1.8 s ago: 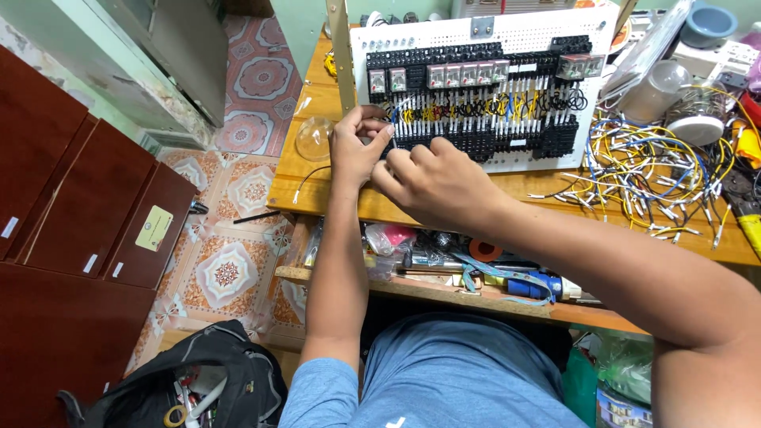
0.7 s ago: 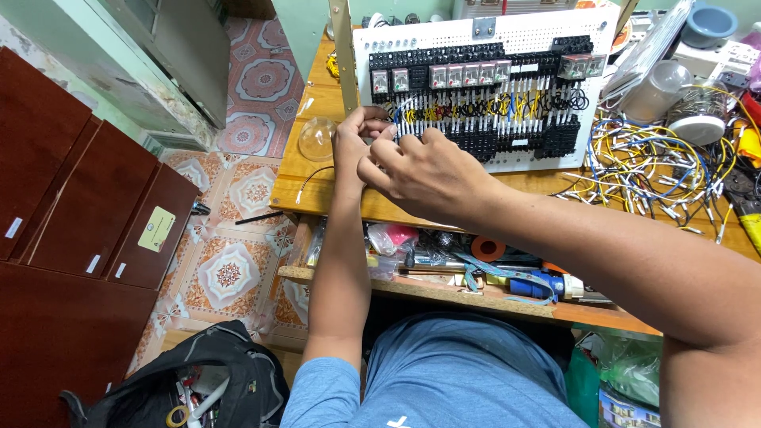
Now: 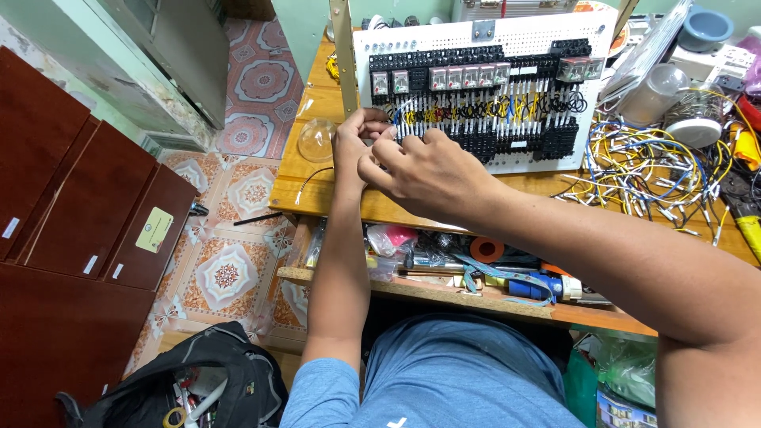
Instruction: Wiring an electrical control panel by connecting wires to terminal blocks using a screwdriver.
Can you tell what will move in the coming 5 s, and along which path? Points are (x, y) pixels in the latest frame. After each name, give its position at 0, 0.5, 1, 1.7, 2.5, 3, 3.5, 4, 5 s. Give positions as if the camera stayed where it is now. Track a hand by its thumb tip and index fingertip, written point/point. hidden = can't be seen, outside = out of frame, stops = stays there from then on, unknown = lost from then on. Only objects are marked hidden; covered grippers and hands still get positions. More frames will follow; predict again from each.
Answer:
orange and blue screwdriver: hidden hidden (440, 175) (494, 185) (486, 189) (485, 190) stops
left hand: (395, 132)/(388, 118) (394, 130)/(389, 119) (396, 121)/(389, 115) (389, 116)/(386, 112) (390, 117)/(386, 118) (395, 120)/(390, 118) (395, 110)/(390, 107) (391, 108)/(388, 110) (389, 113)/(391, 121)
right hand: (390, 176)/(374, 154) (398, 177)/(384, 155) (425, 180)/(434, 165) (506, 166)/(508, 167) (497, 173)/(500, 172) (495, 174)/(497, 173) stops

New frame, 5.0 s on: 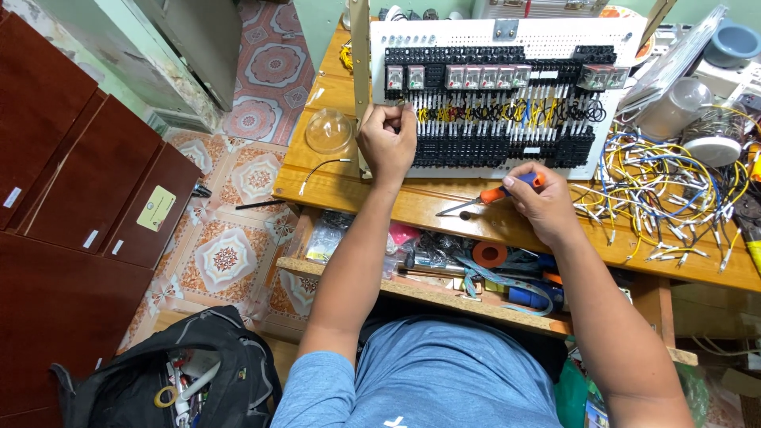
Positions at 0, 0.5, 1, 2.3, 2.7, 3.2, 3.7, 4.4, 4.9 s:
orange and blue screwdriver: (491, 195) (491, 195) (491, 196) (490, 197) (491, 197) (491, 197) (490, 197) (504, 140) (449, 106)
right hand: (505, 180)/(507, 180) (504, 181)/(506, 180) (504, 181)/(506, 180) (504, 182)/(506, 181) (504, 180)/(507, 178) (503, 182)/(506, 179) (503, 181)/(506, 179) (516, 148)/(526, 134) (452, 120)/(465, 99)

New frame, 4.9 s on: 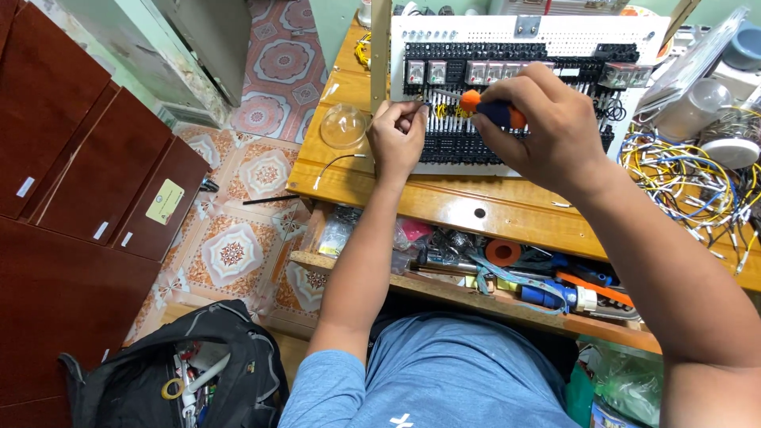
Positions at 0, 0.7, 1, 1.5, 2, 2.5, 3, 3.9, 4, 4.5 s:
orange and blue screwdriver: (473, 102) (434, 93) (431, 93) (427, 93) (427, 94) (427, 94) (446, 166) (489, 327) (510, 325) (549, 263)
left hand: (423, 109)/(420, 108) (423, 108)/(421, 104) (417, 115)/(413, 127) (419, 114)/(417, 120) (415, 116)/(415, 121) (420, 115)/(415, 123) (423, 115)/(417, 123) (424, 107)/(423, 103) stops
right hand: (476, 117)/(490, 96) (450, 116)/(455, 106) (422, 108)/(433, 108) (420, 107)/(421, 92) (428, 100)/(418, 88) (429, 103)/(424, 96) (420, 120)/(436, 123) (469, 339)/(482, 369) (494, 334)/(509, 362) (548, 250)/(554, 252)

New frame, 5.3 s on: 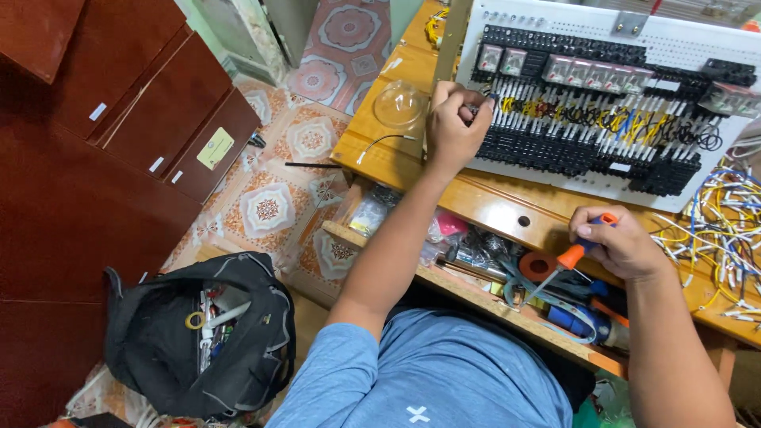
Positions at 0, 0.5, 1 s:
left hand: (487, 103)/(484, 106) (406, 105)/(397, 103) (377, 144)/(374, 144)
right hand: (579, 230)/(577, 240) (574, 234)/(572, 243) (583, 214)/(575, 226)

